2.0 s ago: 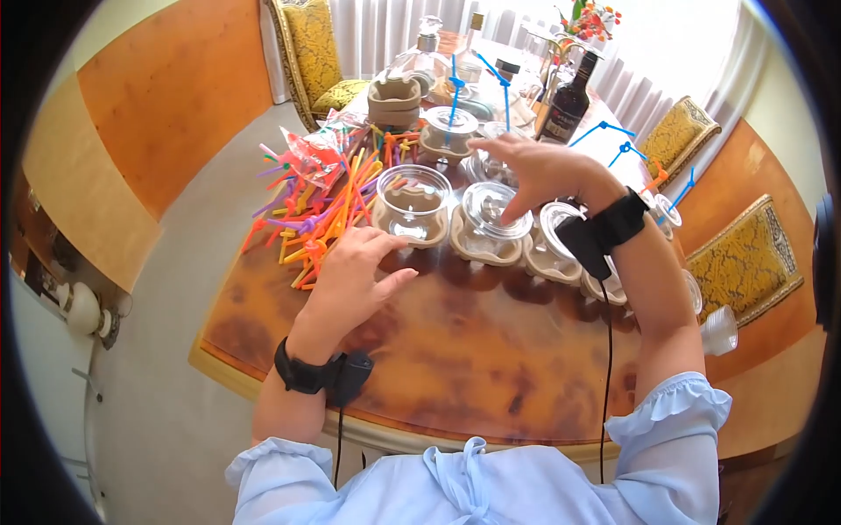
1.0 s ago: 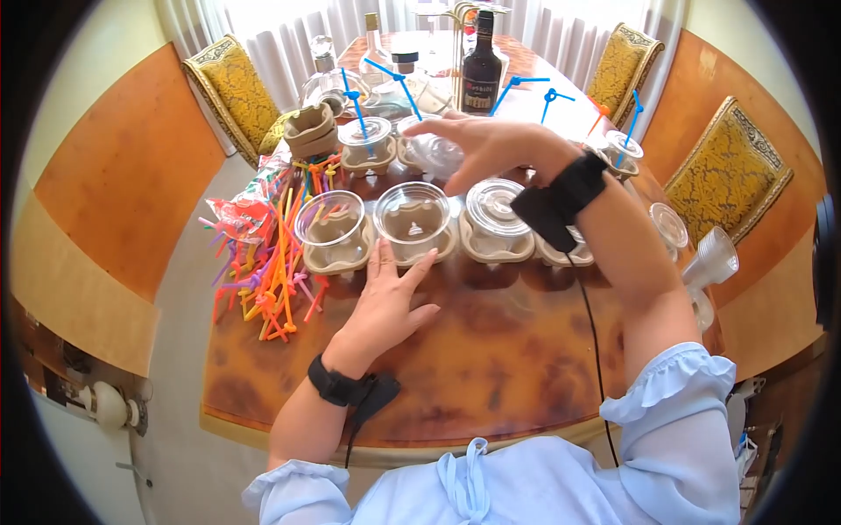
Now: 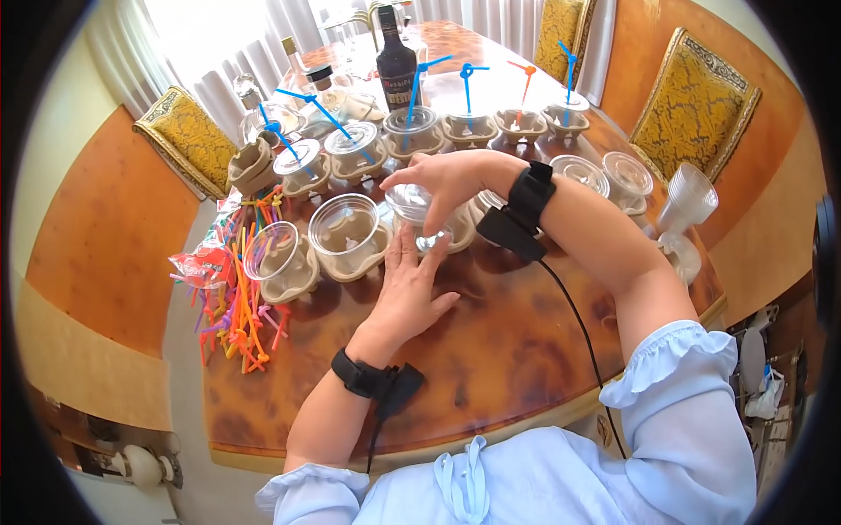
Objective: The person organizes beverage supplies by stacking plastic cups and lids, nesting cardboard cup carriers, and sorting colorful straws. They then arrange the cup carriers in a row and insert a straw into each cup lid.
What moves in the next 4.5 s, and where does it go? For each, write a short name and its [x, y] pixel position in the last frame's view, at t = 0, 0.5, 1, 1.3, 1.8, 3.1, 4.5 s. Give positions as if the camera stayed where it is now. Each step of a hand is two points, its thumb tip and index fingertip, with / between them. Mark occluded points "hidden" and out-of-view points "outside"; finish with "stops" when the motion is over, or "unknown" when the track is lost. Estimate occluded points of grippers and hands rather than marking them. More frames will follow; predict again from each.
clear plastic lid: [411, 201] [410, 197] [407, 200] [406, 172] [494, 185] [529, 281] [699, 248]
clear plastic lid: hidden hidden [410, 207] [407, 178] hidden hidden hidden
left hand: [450, 296]/[445, 233] [445, 296]/[447, 236] [447, 288]/[449, 228] [449, 291]/[449, 236] [466, 310]/[456, 262] [498, 257]/[531, 253] [622, 283]/[622, 273]
right hand: [435, 234]/[387, 187] [436, 226]/[383, 188] [432, 231]/[381, 195] [433, 201]/[383, 167] [513, 228]/[472, 157] [541, 338]/[527, 209] [713, 245]/[712, 233]

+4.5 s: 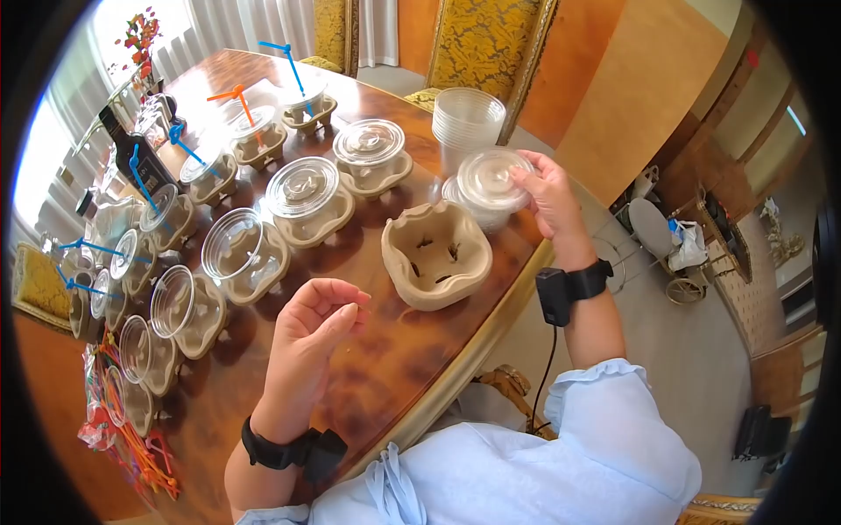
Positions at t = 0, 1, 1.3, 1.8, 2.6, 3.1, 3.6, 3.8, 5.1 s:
clear plastic lid: [495, 179] [461, 189] hidden hidden hidden hidden hidden hidden hidden
clear plastic lid: [302, 185] [302, 185] [302, 185] [291, 191] [356, 143] [354, 138] [354, 127] [351, 138] [481, 190]
left hand: [349, 306]/[352, 290] [336, 302]/[331, 292] [353, 299]/[333, 268] [344, 275]/[336, 247] [363, 244]/[361, 222] [373, 224]/[378, 213] [369, 232]/[370, 210] [370, 229]/[369, 192] [458, 172]/[448, 191]
right hand: [512, 167]/[511, 152] [477, 180]/[492, 149] [330, 222]/[271, 175] [326, 210]/[263, 187] [387, 168]/[331, 124] [376, 166]/[332, 131] [367, 153]/[332, 117] [366, 167]/[331, 121] [487, 226]/[486, 164]

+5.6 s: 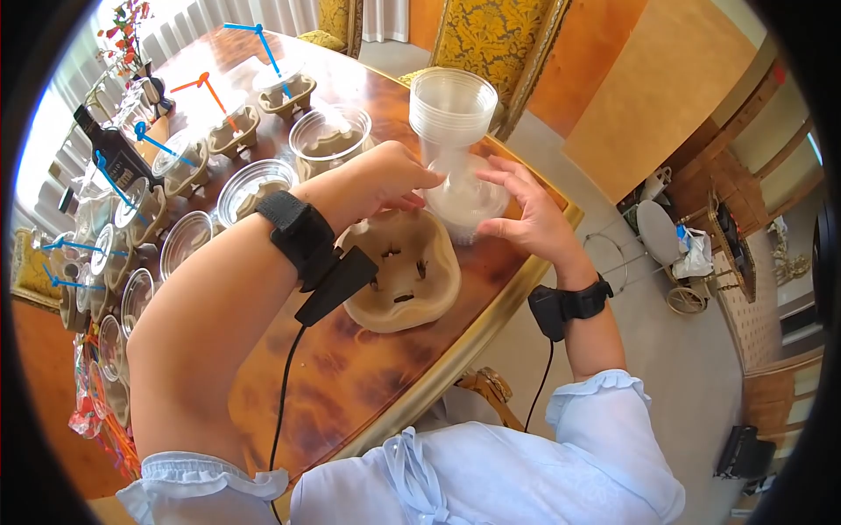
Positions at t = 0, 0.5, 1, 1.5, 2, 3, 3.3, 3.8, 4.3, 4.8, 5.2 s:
clear plastic cup: [256, 192] [256, 192] [256, 192] [256, 192] [256, 192] [255, 205] [233, 177] hidden hidden hidden hidden
clear plastic cup: [330, 139] [330, 139] [330, 139] [330, 139] [326, 143] [242, 199] [214, 171] [175, 255] [83, 305] [79, 322] [99, 364]
left hand: [442, 178]/[431, 184] [435, 185]/[429, 191] [429, 198]/[414, 205] [403, 189]/[392, 202] [305, 278]/[306, 243] [279, 296]/[275, 251] [295, 303]/[281, 251] [244, 343]/[212, 299] [211, 370]/[176, 330] [203, 385]/[162, 349] [173, 400]/[134, 375]
right hand: [476, 234]/[482, 168] [471, 219]/[487, 165] [462, 232]/[484, 168] [494, 212]/[518, 141] [358, 160]/[345, 152] [268, 221]/[268, 213] [241, 184]/[245, 180] [196, 274]/[200, 263] [106, 310]/[105, 309] [95, 326]/[96, 323] [120, 372]/[114, 369]

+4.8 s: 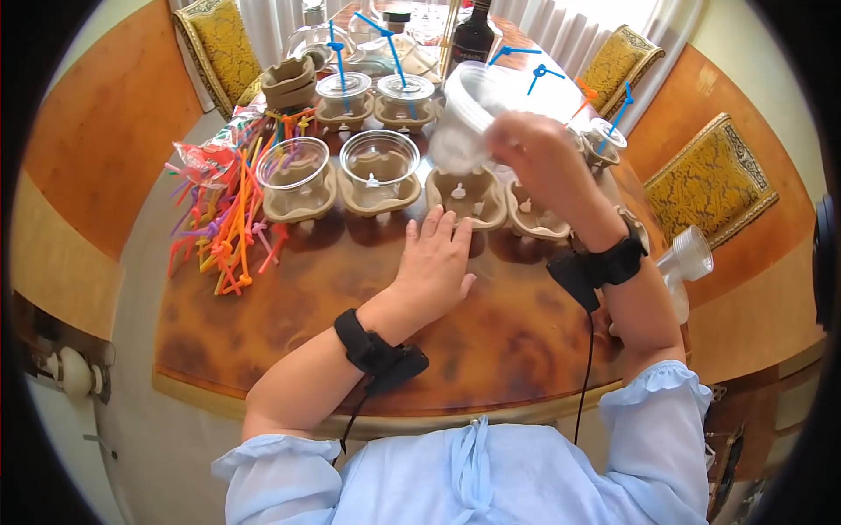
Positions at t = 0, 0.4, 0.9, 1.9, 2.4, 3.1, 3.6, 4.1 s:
clear plastic cup: [470, 115] [375, 153] [281, 125] [719, 234] [712, 246] hidden hidden hidden
cardboard cup carrier: [590, 223] [590, 223] [590, 223] [590, 223] [590, 223] [586, 230] [596, 202] hidden
cardboard cup carrier: [630, 233] [630, 233] [630, 233] [630, 233] [630, 233] [590, 211] [598, 190] [535, 195]
left hand: [464, 275]/[465, 218] [404, 258]/[392, 202] [390, 251]/[371, 196] [377, 258]/[386, 200] [378, 260]/[384, 202] [378, 259]/[379, 204] [378, 259]/[377, 206] [376, 259]/[370, 206]
right hand: [495, 143]/[499, 143] [389, 184]/[390, 175] [298, 147]/[301, 136] [726, 246]/[734, 247] [660, 249]/[663, 243] [618, 249]/[622, 245] [604, 224]/[606, 219] [542, 230]/[547, 214]

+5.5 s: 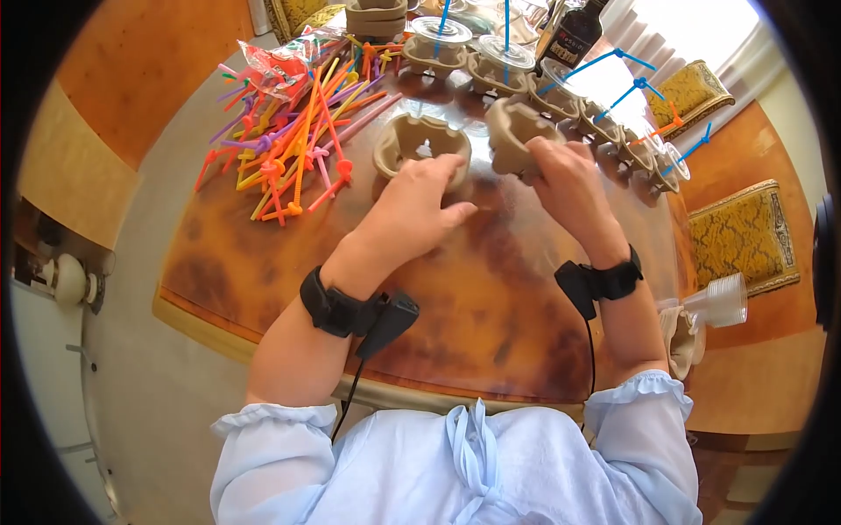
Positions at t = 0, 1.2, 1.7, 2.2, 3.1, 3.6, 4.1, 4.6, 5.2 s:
cardboard cup carrier: [522, 136] [450, 140] [647, 296] [683, 335] [682, 339] [652, 277] [689, 275] stops
stack of cardboard cup carriers: [681, 339] [681, 339] [681, 339] [681, 339] [675, 344] [647, 282] [685, 278] stops
left hand: [470, 210]/[462, 164] [399, 121]/[433, 131] [501, 227]/[500, 223] [490, 208]/[489, 208] [482, 210]/[488, 209] [489, 211]/[494, 213] [489, 217]/[491, 213] [466, 167]/[470, 167] [432, 54]/[435, 69]
right hand: [533, 172]/[535, 158] [432, 194]/[438, 174] [667, 343]/[672, 333] [681, 364]/[693, 351] [659, 373]/[681, 351] [634, 322]/[655, 302] [668, 301]/[694, 281] [640, 167]/[660, 162] [638, 172]/[639, 163]

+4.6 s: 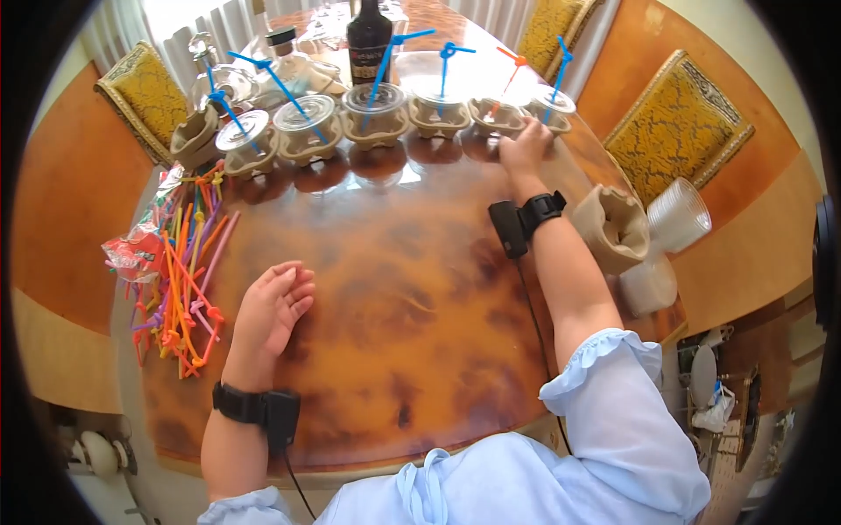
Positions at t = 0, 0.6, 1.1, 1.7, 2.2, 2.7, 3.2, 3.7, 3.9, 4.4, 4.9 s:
lidded cup with blue straw in carrier: [248, 143] [247, 143] [245, 154] [248, 199] [243, 243] [207, 280] stops
lidded cup with blue straw in carrier: [307, 127] [307, 127] [307, 127] [307, 127] [307, 127] [321, 146] [300, 182] [287, 206] [289, 204] [291, 205] [284, 209]
lidded cup with blue straw in carrier: [374, 114] [374, 114] [374, 114] [374, 114] [374, 114] [374, 114] [374, 114] [374, 114] [374, 114] [364, 114] [353, 141]
lidded cup with blue straw in carrier: [440, 108] [440, 108] [440, 108] [440, 108] [440, 108] [440, 108] [440, 108] [440, 108] [440, 108] [433, 110] [423, 131]
lidded cup with orange straw in carrier: [498, 113] [499, 113] [501, 114] [485, 144] [485, 167] [491, 172] [478, 179] [494, 186] stops
lidded cup with blue straw in carrier: [549, 110] [545, 107] [545, 113] [537, 138] [550, 164] stops
left hand: [287, 271]/[295, 266] [246, 158]/[258, 167] [250, 174]/[258, 173] [248, 228]/[256, 226] [259, 289]/[270, 290] [331, 173]/[341, 190] [297, 210]/[303, 217] [277, 242]/[284, 249] [279, 243]/[286, 249] [280, 244]/[286, 253] [272, 250]/[280, 256]
right hand: [505, 134]/[525, 115] [515, 136]/[512, 125] [518, 142]/[514, 134] [513, 180]/[503, 172] [516, 207]/[511, 191] [516, 218]/[522, 200] [505, 221]/[506, 213] [522, 241]/[528, 223] [409, 273]/[409, 243] [395, 137]/[389, 125] [386, 166]/[382, 161]

